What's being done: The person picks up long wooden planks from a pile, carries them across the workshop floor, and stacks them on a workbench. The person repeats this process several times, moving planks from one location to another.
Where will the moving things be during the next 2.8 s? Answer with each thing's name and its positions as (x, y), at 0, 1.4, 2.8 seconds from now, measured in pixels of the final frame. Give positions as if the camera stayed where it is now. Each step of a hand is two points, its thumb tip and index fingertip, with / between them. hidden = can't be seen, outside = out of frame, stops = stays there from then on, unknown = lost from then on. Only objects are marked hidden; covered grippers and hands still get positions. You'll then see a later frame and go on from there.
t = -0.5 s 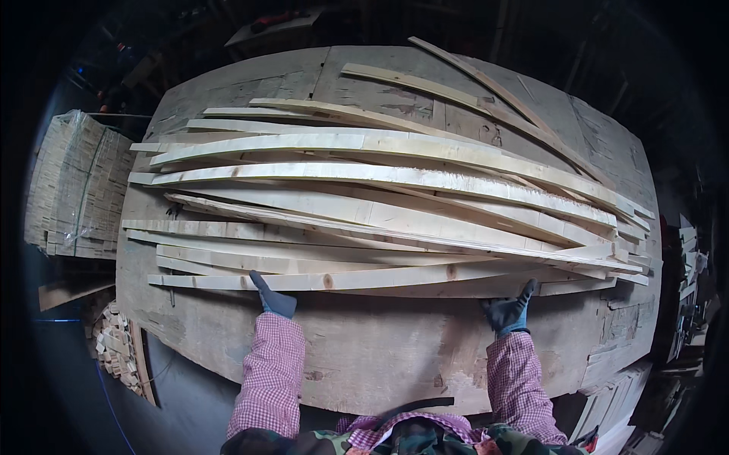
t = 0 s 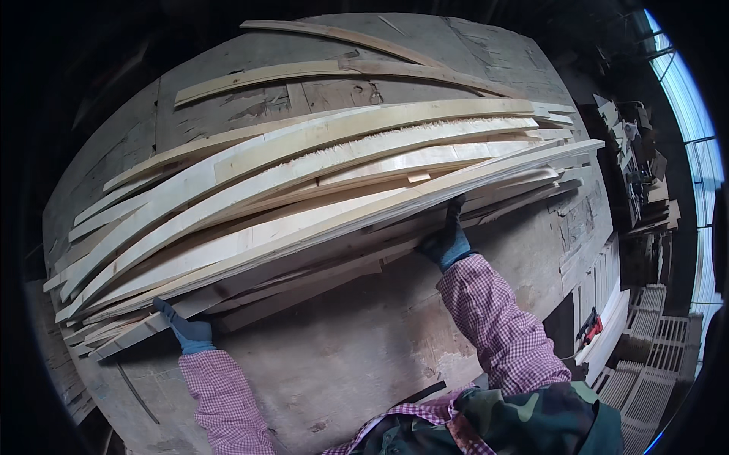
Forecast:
left hand: (156, 303)/(168, 285) (420, 398)/(420, 395) outside
right hand: (456, 199)/(430, 212) outside outside

